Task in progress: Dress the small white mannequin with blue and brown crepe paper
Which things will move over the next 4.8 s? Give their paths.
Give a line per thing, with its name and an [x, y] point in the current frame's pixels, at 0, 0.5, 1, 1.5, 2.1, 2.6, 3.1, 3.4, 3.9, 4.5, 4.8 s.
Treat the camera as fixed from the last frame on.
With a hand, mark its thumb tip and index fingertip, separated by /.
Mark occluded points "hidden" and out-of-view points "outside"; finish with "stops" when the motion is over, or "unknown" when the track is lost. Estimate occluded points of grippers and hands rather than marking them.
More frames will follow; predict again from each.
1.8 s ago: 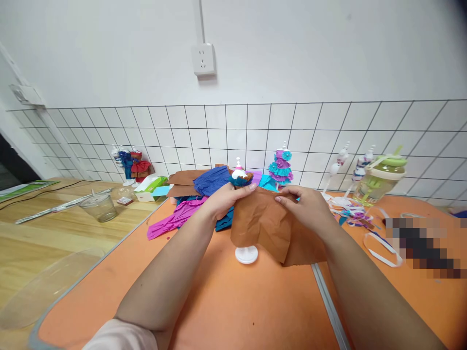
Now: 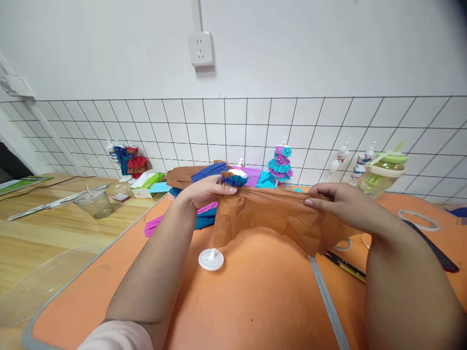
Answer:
small white mannequin with blue and brown ruffles: [234, 182] [233, 178] [224, 167] [243, 190] [245, 195] [242, 198] [245, 208] [242, 193] [242, 194] [237, 198] [233, 199]
brown crepe paper sheet: [276, 216] [290, 213] [291, 210] [262, 210] [266, 224] [274, 243] [269, 248] [263, 249] [272, 257] [269, 263] [269, 263]
left hand: [238, 191]/[244, 182] [233, 186]/[239, 180] [233, 176]/[239, 173] [242, 208]/[263, 197] [246, 210]/[260, 185] [241, 219]/[254, 190] [241, 221]/[257, 188] [249, 209]/[262, 183] [245, 215]/[256, 190] [239, 224]/[250, 188] [233, 231]/[247, 189]
right hand: [305, 201]/[312, 208] [311, 202]/[323, 211] [312, 202]/[322, 212] [271, 216]/[266, 191] [271, 201]/[261, 197] [273, 198]/[261, 199] [275, 199]/[271, 198] [267, 200]/[271, 203] [270, 208]/[263, 211] [271, 215]/[263, 220] [270, 216]/[259, 220]

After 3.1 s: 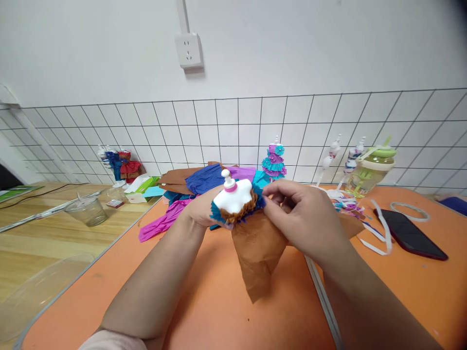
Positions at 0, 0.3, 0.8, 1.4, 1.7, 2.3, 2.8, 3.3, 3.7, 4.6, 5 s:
small white mannequin with blue and brown ruffles: [236, 209] [232, 194] [232, 196] [227, 199] [222, 200] [221, 199] [232, 201] [235, 199] [232, 197] [230, 199] [228, 199]
brown crepe paper sheet: [261, 248] [255, 249] [263, 256] [261, 263] [261, 263] [262, 271] [268, 262] [271, 252] [269, 255] [264, 263] [291, 280]
left hand: [232, 222]/[249, 188] [238, 210]/[252, 184] [235, 216]/[247, 191] [229, 226]/[241, 189] [223, 233]/[237, 190] [224, 225]/[232, 184] [237, 230]/[250, 188] [239, 209]/[251, 188] [236, 208]/[247, 182] [219, 194]/[240, 172] [217, 167]/[239, 167]
right hand: [264, 199]/[262, 198] [257, 200]/[262, 203] [261, 208]/[255, 211] [261, 215]/[253, 220] [260, 216]/[250, 220] [254, 225]/[248, 221] [248, 216]/[246, 227] [253, 208]/[249, 216] [250, 202]/[246, 205] [244, 224]/[239, 228] [274, 211]/[269, 208]

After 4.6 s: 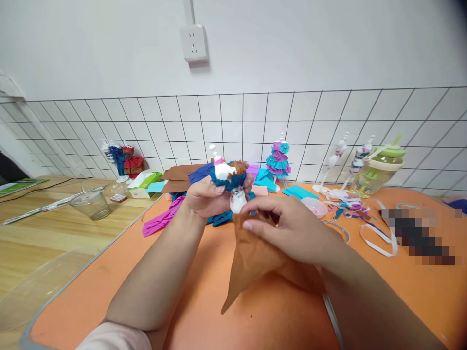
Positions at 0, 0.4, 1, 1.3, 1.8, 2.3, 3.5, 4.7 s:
small white mannequin with blue and brown ruffles: [236, 195] [232, 195] [253, 204] [254, 206] [254, 207] [255, 209] [255, 207] [250, 206]
brown crepe paper sheet: [269, 261] [294, 279] [292, 282] stops
left hand: [225, 189]/[246, 168] [222, 163]/[245, 163] [250, 174]/[269, 179] [255, 175]/[268, 185] [258, 178]/[267, 184] [270, 183]/[274, 193] [263, 177]/[270, 190] [263, 174]/[267, 189]
right hand: [250, 221]/[244, 225] [279, 209]/[273, 206] [273, 185]/[271, 181] [276, 186]/[273, 184] [275, 188]/[272, 189] [280, 181]/[278, 173] [275, 186]/[273, 182] [275, 186]/[275, 184]

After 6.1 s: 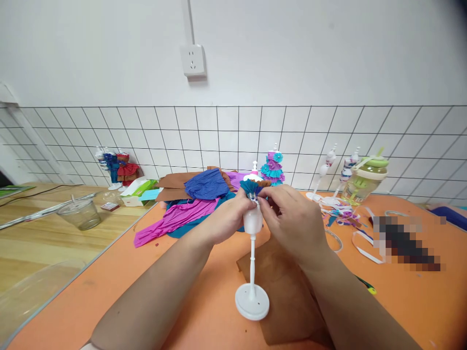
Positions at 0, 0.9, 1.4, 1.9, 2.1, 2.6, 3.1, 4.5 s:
small white mannequin with blue and brown ruffles: [253, 218] [249, 222] [248, 222] [240, 215] [236, 214] [238, 208] [245, 215] [239, 211]
left hand: [258, 202]/[258, 200] [263, 197]/[262, 204] [264, 198]/[263, 204] [247, 195]/[254, 205] [238, 189]/[253, 200] [238, 185]/[254, 195] [248, 192]/[261, 205] [237, 186]/[257, 192]
right hand: [264, 197]/[260, 199] [261, 199]/[263, 200] [261, 200]/[263, 200] [293, 185]/[296, 195] [307, 175]/[309, 198] [289, 179]/[286, 192] [262, 194]/[268, 197] [260, 197]/[264, 200]

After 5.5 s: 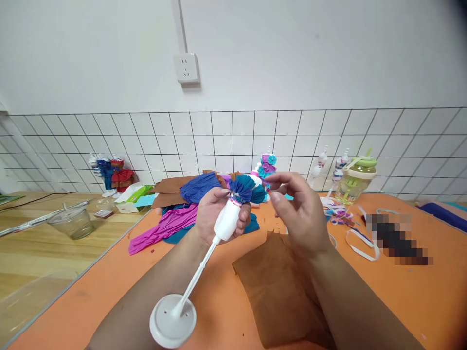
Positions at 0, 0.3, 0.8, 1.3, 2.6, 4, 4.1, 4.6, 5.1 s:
small white mannequin with blue and brown ruffles: [228, 220] [232, 223] [235, 229] [248, 229] [240, 224] [242, 234] [241, 233] [248, 235] [233, 199]
brown crepe paper sheet: [279, 294] [279, 294] [279, 294] [279, 294] [279, 294] [279, 294] [279, 294] [279, 294] [291, 275]
left hand: [229, 193]/[236, 206] [234, 196]/[251, 211] [235, 200]/[256, 223] [257, 199]/[261, 215] [252, 195]/[257, 210] [266, 210]/[260, 223] [264, 207]/[260, 222] [268, 216]/[265, 216] [252, 203]/[245, 195]
right hand: [270, 196]/[266, 185] [266, 196]/[266, 196] [267, 204]/[265, 181] [269, 201]/[269, 182] [268, 198]/[270, 191] [273, 199]/[268, 202] [275, 195]/[271, 194] [278, 198]/[277, 188] [274, 229]/[275, 226]

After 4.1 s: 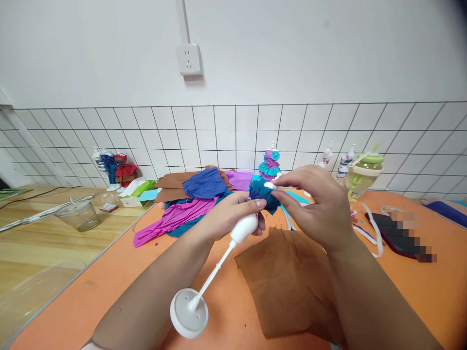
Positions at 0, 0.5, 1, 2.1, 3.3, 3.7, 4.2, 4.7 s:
small white mannequin with blue and brown ruffles: [245, 227] [251, 229] [237, 193] [269, 180] stops
brown crepe paper sheet: [288, 287] [288, 287] [294, 270] [262, 274] [255, 277] [242, 273] [218, 285] [227, 292]
left hand: [268, 201]/[264, 217] [272, 210]/[269, 211] [256, 198]/[249, 190] [277, 191]/[275, 193] [247, 283]/[245, 260] [209, 236]/[210, 237] [170, 217]/[182, 229] [184, 267]/[194, 245]
right hand: [281, 190]/[276, 188] [283, 192]/[282, 182] [277, 224]/[278, 221] [267, 317]/[257, 283] [289, 285]/[273, 276] [289, 285]/[276, 275] [283, 281]/[280, 271] [290, 275]/[282, 256]

